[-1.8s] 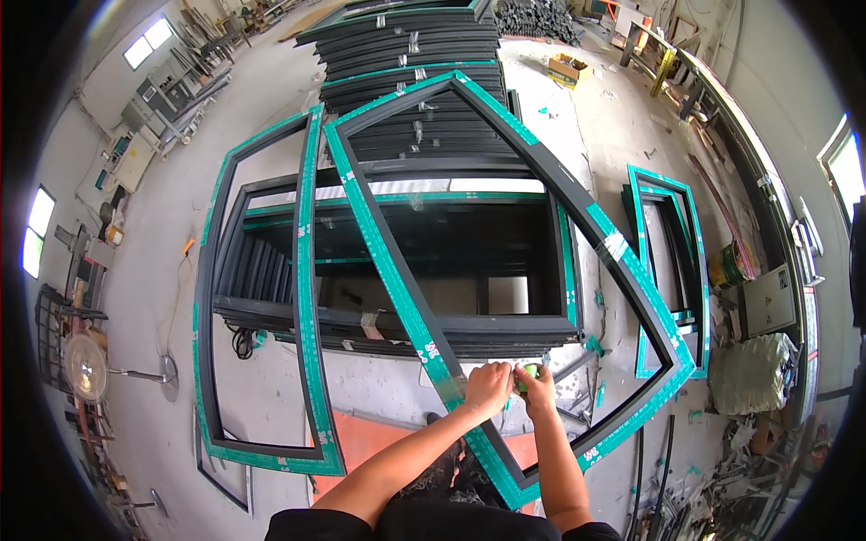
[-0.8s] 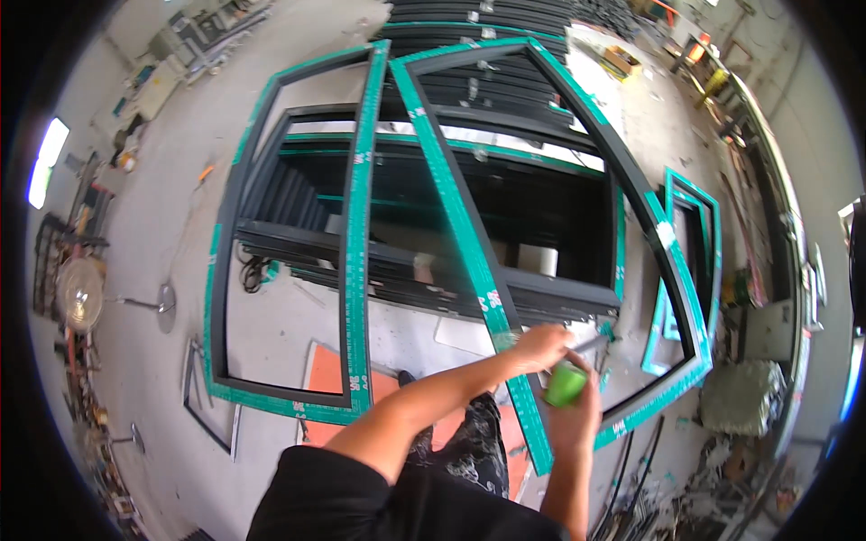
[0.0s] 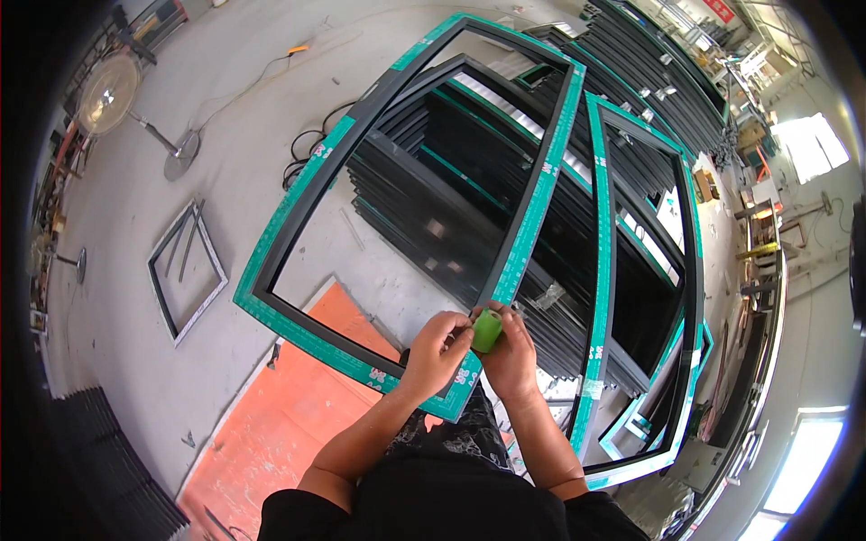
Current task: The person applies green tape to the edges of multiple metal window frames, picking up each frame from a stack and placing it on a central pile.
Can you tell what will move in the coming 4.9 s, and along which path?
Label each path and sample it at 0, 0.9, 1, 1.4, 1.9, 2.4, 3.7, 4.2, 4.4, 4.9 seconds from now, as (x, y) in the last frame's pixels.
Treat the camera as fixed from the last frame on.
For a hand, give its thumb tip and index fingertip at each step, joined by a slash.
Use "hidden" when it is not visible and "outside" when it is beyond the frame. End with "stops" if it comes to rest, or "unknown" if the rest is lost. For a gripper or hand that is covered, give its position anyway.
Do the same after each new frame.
green roll of wrapping tape: (486, 330) (503, 321) (497, 315) (470, 291) (470, 288) (466, 274) (510, 293) (533, 310) (519, 316) (474, 291)
left hand: (471, 335)/(466, 328) (462, 297)/(459, 295) (467, 299)/(464, 296) (478, 289)/(471, 292) (468, 280)/(471, 283) (477, 276)/(472, 272) (519, 299)/(501, 281) (522, 299)/(504, 280) (495, 290)/(488, 281) (480, 293)/(481, 296)
right hand: (513, 315)/(497, 302) (502, 301)/(493, 310) (485, 293)/(475, 302) (484, 283)/(479, 293) (521, 291)/(510, 294) (505, 308)/(500, 304) (518, 291)/(508, 291) (529, 294)/(531, 297) (514, 306)/(516, 307) (503, 290)/(490, 288)

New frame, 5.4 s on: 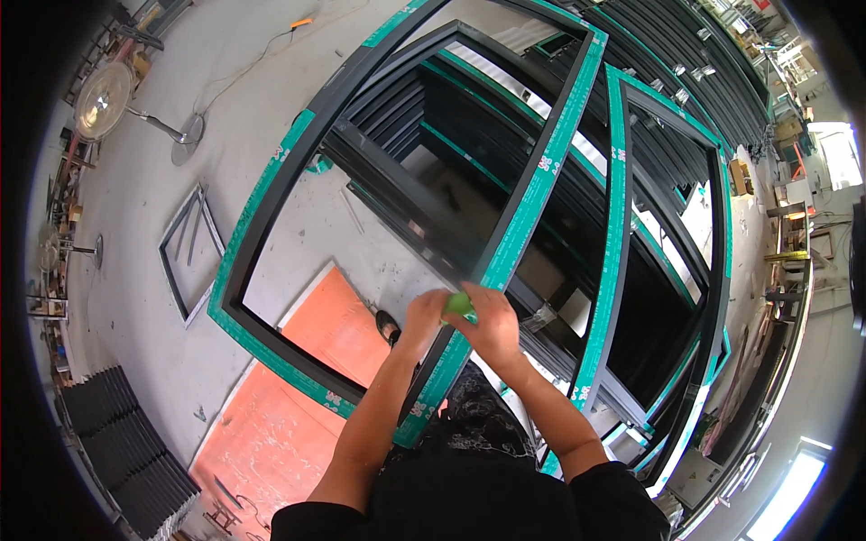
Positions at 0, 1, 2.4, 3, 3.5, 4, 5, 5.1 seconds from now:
green roll of wrapping tape: (460, 304) (430, 292) (487, 456) (387, 373) (216, 386) (224, 296) (193, 200) (188, 194)
left hand: (449, 292)/(457, 299) (429, 283)/(435, 285) (480, 308)/(470, 276) (435, 404)/(435, 402) (222, 396)/(215, 385) (210, 300)/(206, 294) (176, 188)/(180, 185) (169, 183)/(174, 176)
right hand: (452, 323)/(468, 285) (495, 326)/(501, 312) (473, 445)/(478, 405) (374, 389)/(385, 338) (230, 395)/(196, 352) (220, 313)/(228, 268) (185, 205)/(206, 194) (179, 200)/(200, 188)

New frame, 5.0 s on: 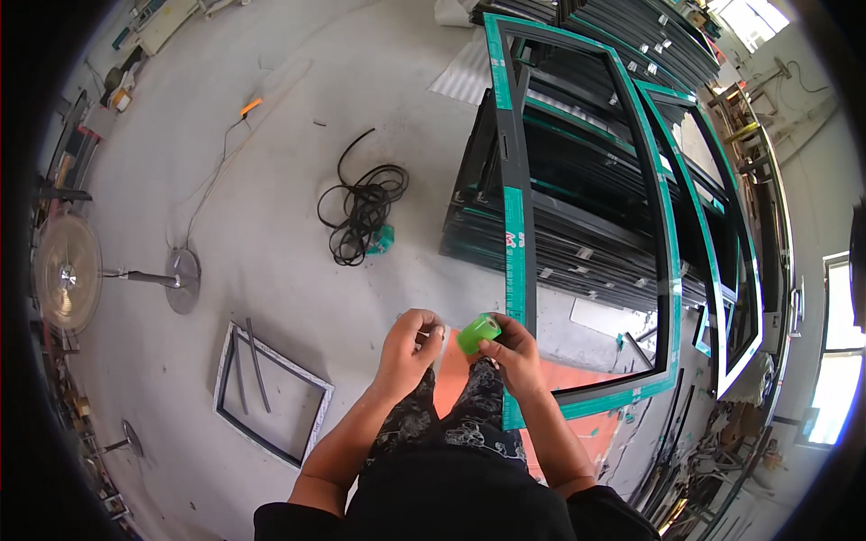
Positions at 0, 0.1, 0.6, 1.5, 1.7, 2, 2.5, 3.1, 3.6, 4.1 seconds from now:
green roll of wrapping tape: (478, 334) (467, 332) (476, 287) (529, 268) (528, 247) (539, 235) (551, 252) (513, 259) (506, 252) (496, 242)
left hand: (446, 335)/(443, 329) (441, 335)/(442, 323) (472, 269)/(474, 261) (520, 235)/(518, 231) (506, 212)/(503, 211) (492, 185)/(493, 182) (453, 222)/(451, 218) (501, 272)/(506, 275) (502, 252)/(507, 255) (503, 239)/(500, 237)
right hand: (482, 344)/(486, 318) (471, 345)/(477, 316) (478, 302)/(482, 273) (547, 253)/(524, 252) (538, 243)/(521, 235) (539, 229)/(526, 222) (546, 250)/(546, 246) (512, 257)/(518, 262) (499, 246)/(532, 235) (506, 257)/(528, 215)

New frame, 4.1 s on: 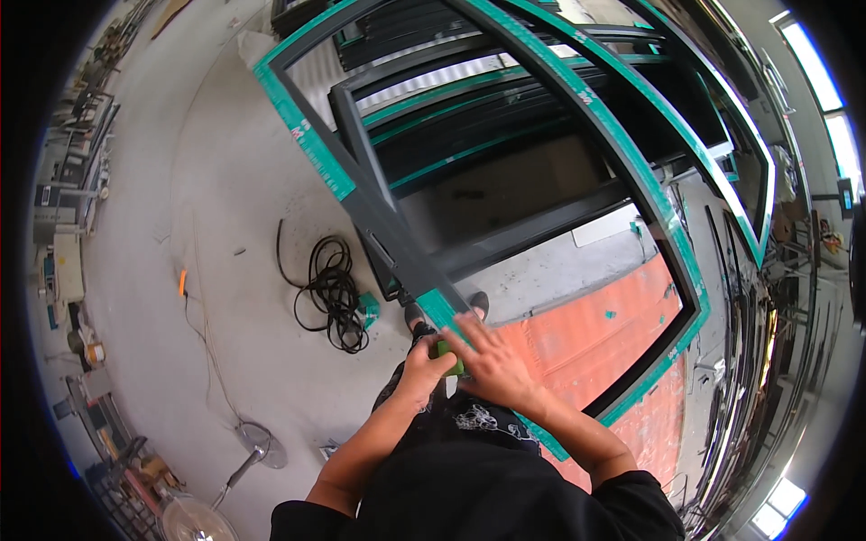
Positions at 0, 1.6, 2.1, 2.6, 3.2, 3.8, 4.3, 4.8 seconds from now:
green roll of wrapping tape: (448, 357) (499, 317) (474, 328) (444, 342) (535, 316) (578, 357) (598, 359) (542, 396)
left hand: (452, 355)/(450, 340) (440, 337)/(450, 333) (450, 326)/(459, 322) (421, 352)/(437, 331) (516, 317)/(511, 319) (495, 340)/(494, 327) (512, 319)/(498, 315) (463, 297)/(457, 289)
right hand: (466, 377)/(458, 326) (508, 320)/(498, 303) (493, 321)/(489, 311) (437, 355)/(447, 319) (523, 307)/(535, 305) (563, 349)/(576, 335) (588, 351)/(594, 346) (530, 388)/(540, 380)

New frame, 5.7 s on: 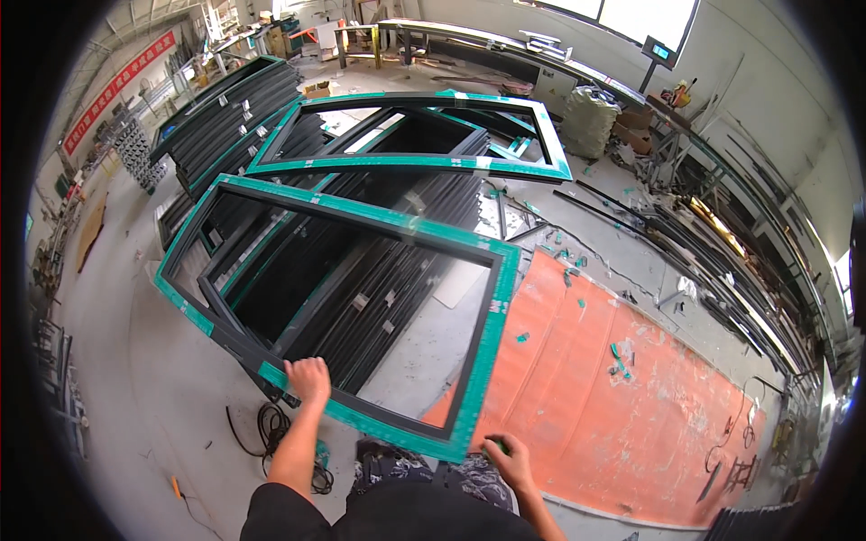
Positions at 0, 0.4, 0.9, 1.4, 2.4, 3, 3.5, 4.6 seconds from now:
green roll of wrapping tape: (498, 446) (618, 440) (617, 378) (597, 252) (509, 150) (455, 96) (445, 101) hidden
black window frame with green film: (419, 133) (419, 133) (419, 133) (419, 133) (419, 133) (414, 149) (394, 156) (368, 70)
black window frame with green film: (338, 298) (353, 307) (370, 288) (346, 272) (326, 282) (292, 247) (292, 247) (293, 260)
left hand: (322, 360)/(319, 369) (434, 390)/(426, 394) (462, 319)/(446, 316) (452, 236)/(415, 243) (457, 280)/(418, 278) (408, 188)/(394, 195) (410, 177)/(411, 190) (330, 188)/(323, 195)
right hand: (490, 444)/(489, 441) (623, 424)/(614, 425) (615, 360)/(606, 362) (587, 244)/(580, 243) (500, 146)/(494, 147) (453, 100)/(452, 95) (445, 100)/(444, 99) (422, 8)/(418, 13)

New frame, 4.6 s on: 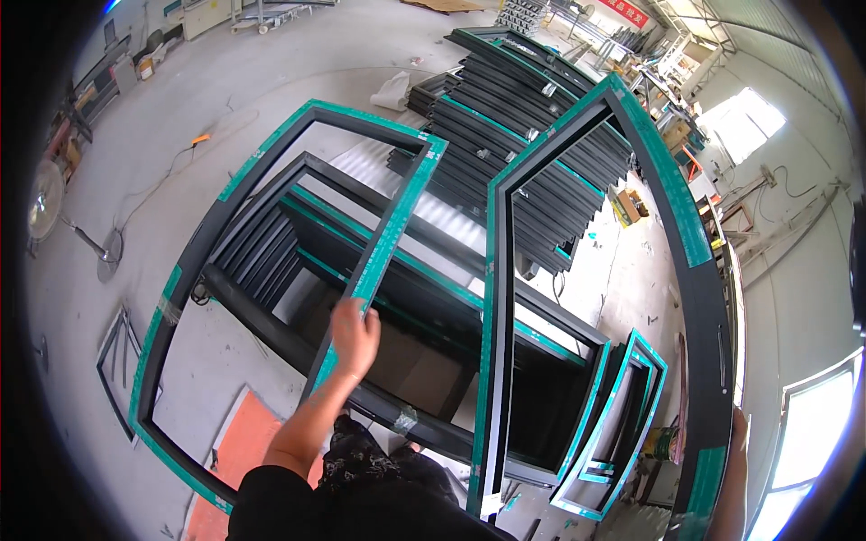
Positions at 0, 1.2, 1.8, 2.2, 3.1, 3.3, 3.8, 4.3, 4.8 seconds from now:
green roll of wrapping tape: hidden (573, 450) (426, 353) (406, 365) (425, 425) (427, 416) (344, 366) (300, 351) (291, 340)
black window frame with green film: (602, 325) (477, 282) (393, 268) (389, 273) (378, 287) (376, 285) (349, 281) (339, 293) (347, 289)
black window frame with green film: (271, 291) (218, 242) (134, 322) (145, 382) (185, 383) (198, 379) (212, 387) (211, 391) (210, 399)
left hand: (379, 317)/(369, 309) (223, 291)/(248, 326) (150, 394)/(160, 396) (166, 429)/(176, 423) (196, 420)/(194, 420) (204, 408)/(205, 408) (216, 412)/(223, 413) (220, 420)/(228, 421) (213, 423)/(220, 425)
right hand: (738, 397)/(729, 384) (541, 457)/(557, 412) (393, 377)/(415, 336) (389, 379)/(402, 344) (422, 441)/(421, 409) (423, 431)/(423, 400) (339, 379)/(341, 343) (292, 360)/(296, 331) (287, 352)/(292, 324)

